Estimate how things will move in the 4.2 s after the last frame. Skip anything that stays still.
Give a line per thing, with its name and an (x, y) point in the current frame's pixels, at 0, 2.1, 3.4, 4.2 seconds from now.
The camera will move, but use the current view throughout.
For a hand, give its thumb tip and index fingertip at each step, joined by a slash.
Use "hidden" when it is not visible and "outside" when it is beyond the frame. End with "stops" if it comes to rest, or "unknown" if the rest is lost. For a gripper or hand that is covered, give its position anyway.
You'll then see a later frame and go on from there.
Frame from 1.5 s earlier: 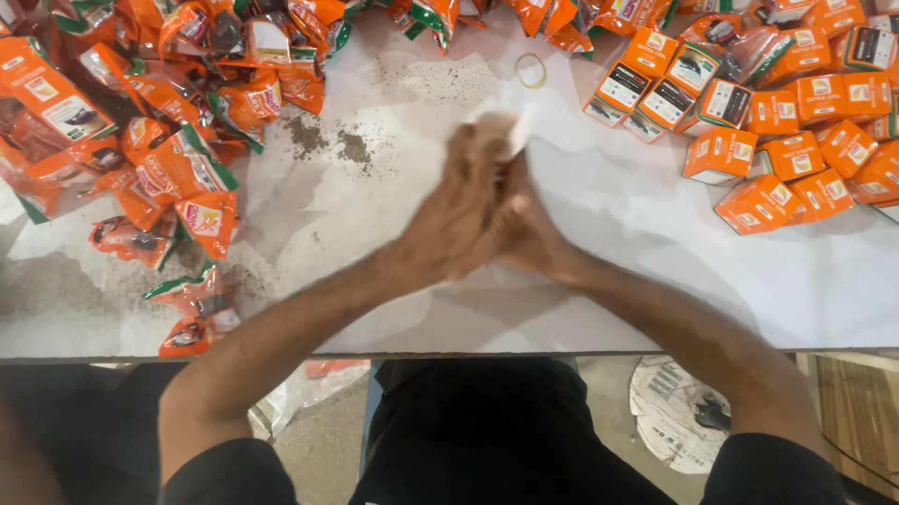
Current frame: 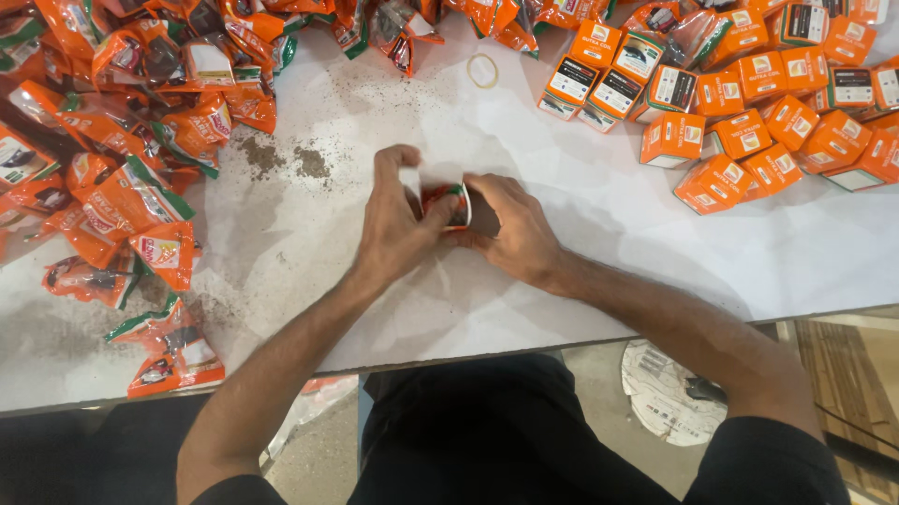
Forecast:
small orange carton: (449, 208) (518, 62) stops
small orange carton: hidden outside (448, 203) (431, 196)
left hand: (445, 201)/(424, 172) (305, 89)/(314, 32) (438, 217)/(436, 190) (407, 197)/(430, 181)
right hand: (453, 240)/(464, 181) (454, 198)/(468, 123) (444, 232)/(449, 182) (447, 227)/(437, 190)

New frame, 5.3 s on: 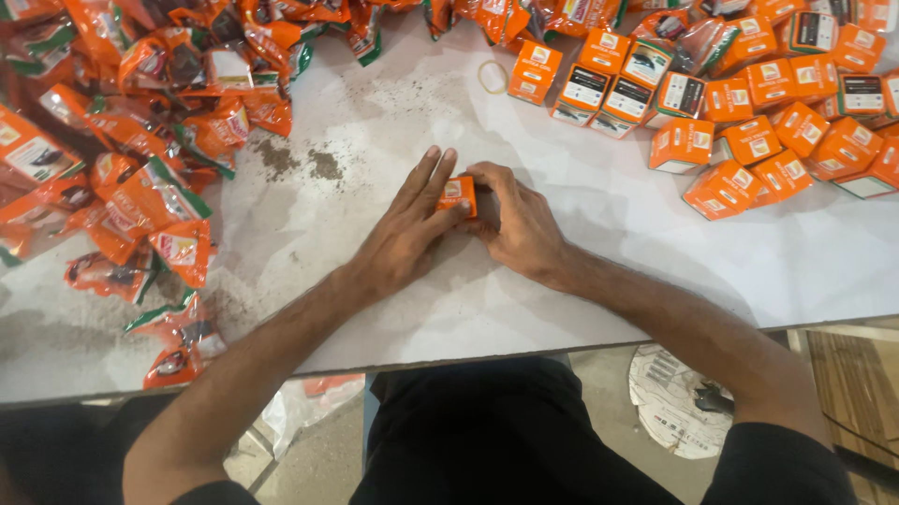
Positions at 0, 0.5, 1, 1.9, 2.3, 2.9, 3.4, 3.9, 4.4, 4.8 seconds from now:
small orange carton: (457, 196) (524, 105) (543, 102) stops
small orange carton: hidden hidden hidden (453, 199) (449, 203) (436, 199) (428, 197) (439, 199) (447, 206) (454, 199)
orange and green plastic packet: hidden hidden hidden (400, 209) (437, 204) (435, 199) (423, 194) hidden hidden hidden
right hand: (467, 226)/(477, 167) (513, 130)/(534, 79) (454, 196)/(489, 109) (448, 234)/(454, 181) (449, 236)/(452, 187) (448, 242)/(459, 168) (456, 231)/(441, 180) (451, 228)/(447, 182) (456, 229)/(447, 192) (463, 223)/(481, 187)

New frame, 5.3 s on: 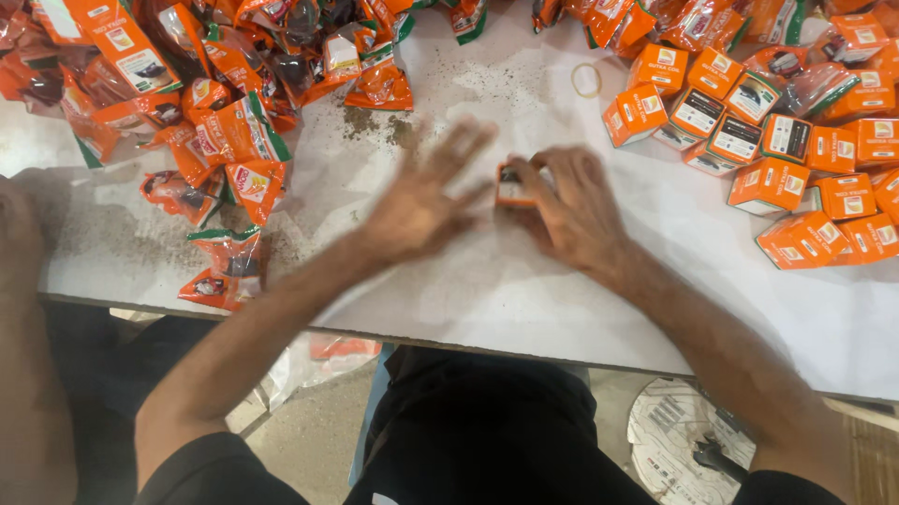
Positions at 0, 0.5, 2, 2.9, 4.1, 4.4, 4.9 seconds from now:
small orange carton: (517, 185) (625, 99) (659, 79) stops
small orange carton: (124, 49) (119, 17) (528, 191) (507, 184) (514, 199) (518, 197) (610, 115)
orange and green plastic packet: (379, 87) (379, 87) (523, 198) (504, 186) hidden hidden hidden
left hand: (470, 212)/(481, 179) (156, 37)/(89, 13) (516, 219)/(527, 197) (501, 179)/(496, 169) (503, 215)/(503, 196) (507, 233)/(507, 215) unknown
right hand: (518, 216)/(529, 159) (576, 152)/(621, 89) (515, 230)/(525, 184) (514, 231)/(520, 178) (518, 229)/(545, 199) (512, 230)/(538, 184) (590, 134)/(626, 82)

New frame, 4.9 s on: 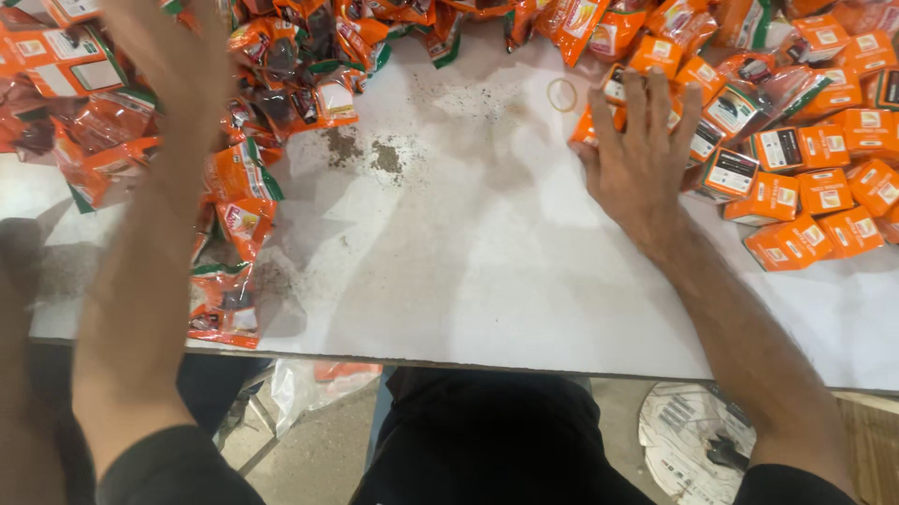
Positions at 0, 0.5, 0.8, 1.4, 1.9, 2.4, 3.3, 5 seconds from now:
small orange carton: (590, 129) (613, 117) stops
small orange carton: hidden (351, 20) (501, 210) (509, 226) (500, 220) (484, 215) (488, 225) (573, 129)
orange and green plastic packet: (326, 105) (326, 105) (375, 146) (480, 235) (497, 217) (480, 218) hidden hidden
right hand: (573, 147)/(603, 95) (522, 202)/(540, 136) (498, 242)/(507, 191) (486, 254)/(497, 200) (490, 254)/(501, 197) (494, 251)/(496, 204) (498, 250)/(512, 223) (506, 194)/(533, 123)

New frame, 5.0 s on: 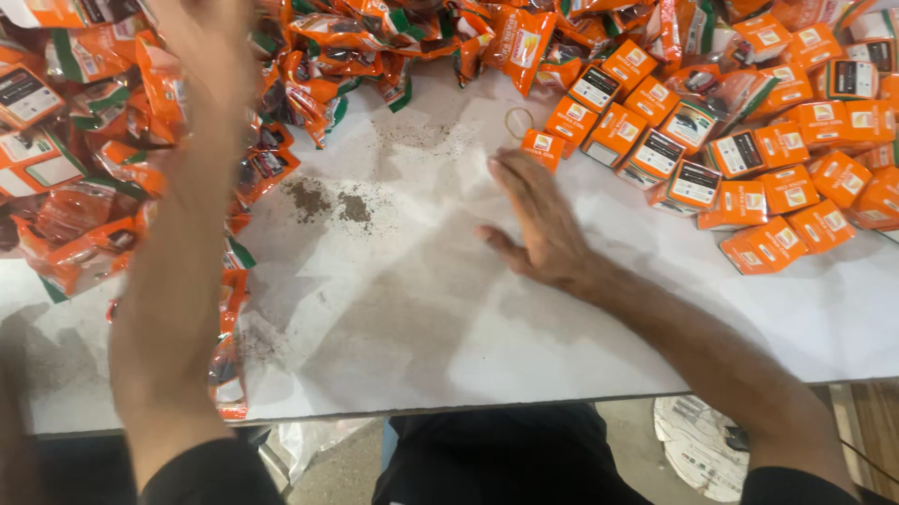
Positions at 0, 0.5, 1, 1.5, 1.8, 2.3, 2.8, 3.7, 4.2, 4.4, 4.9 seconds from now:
small orange carton: hidden (469, 233) (475, 242) (486, 241) (486, 242) (468, 234) (464, 236) (477, 245) (505, 187) (532, 161) (521, 173)
orange and green plastic packet: hidden hidden (382, 199) (483, 243) (470, 238) (468, 233) (466, 225) hidden hidden hidden hidden
right hand: (480, 228)/(496, 157) (464, 263)/(475, 208) (467, 274)/(480, 217) (477, 270)/(483, 230) (470, 274)/(478, 229) (472, 270)/(487, 211) (475, 266)/(473, 235) (475, 268)/(489, 210) (495, 210)/(501, 161) (514, 180)/(534, 123) (478, 242)/(507, 157)

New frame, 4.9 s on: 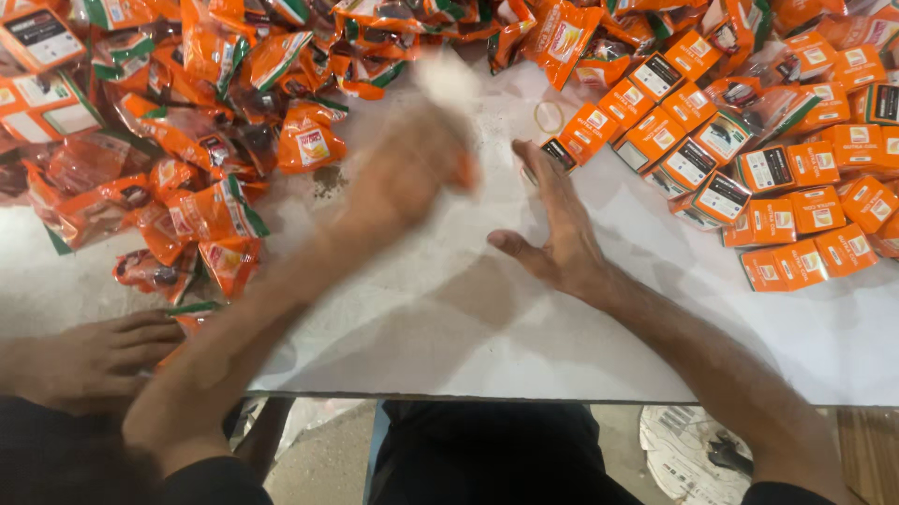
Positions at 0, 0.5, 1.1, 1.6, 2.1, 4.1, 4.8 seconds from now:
small orange carton: (451, 123) (490, 233) (509, 242) (483, 233) (475, 230) (540, 168) (540, 168)
orange and green plastic packet: (309, 137) (330, 136) (488, 250) (480, 236) (476, 237) hidden hidden
left hand: (423, 153)/(432, 125) (336, 169)/(344, 121) (471, 263)/(478, 247) (474, 229)/(456, 194) (458, 236)/(469, 221) outside (332, 160)/(311, 120)
right hand: (496, 235)/(535, 151) (484, 264)/(487, 208) (492, 273)/(495, 221) (487, 267)/(501, 210) (488, 266)/(486, 223) (480, 240)/(516, 174) (476, 265)/(489, 198)

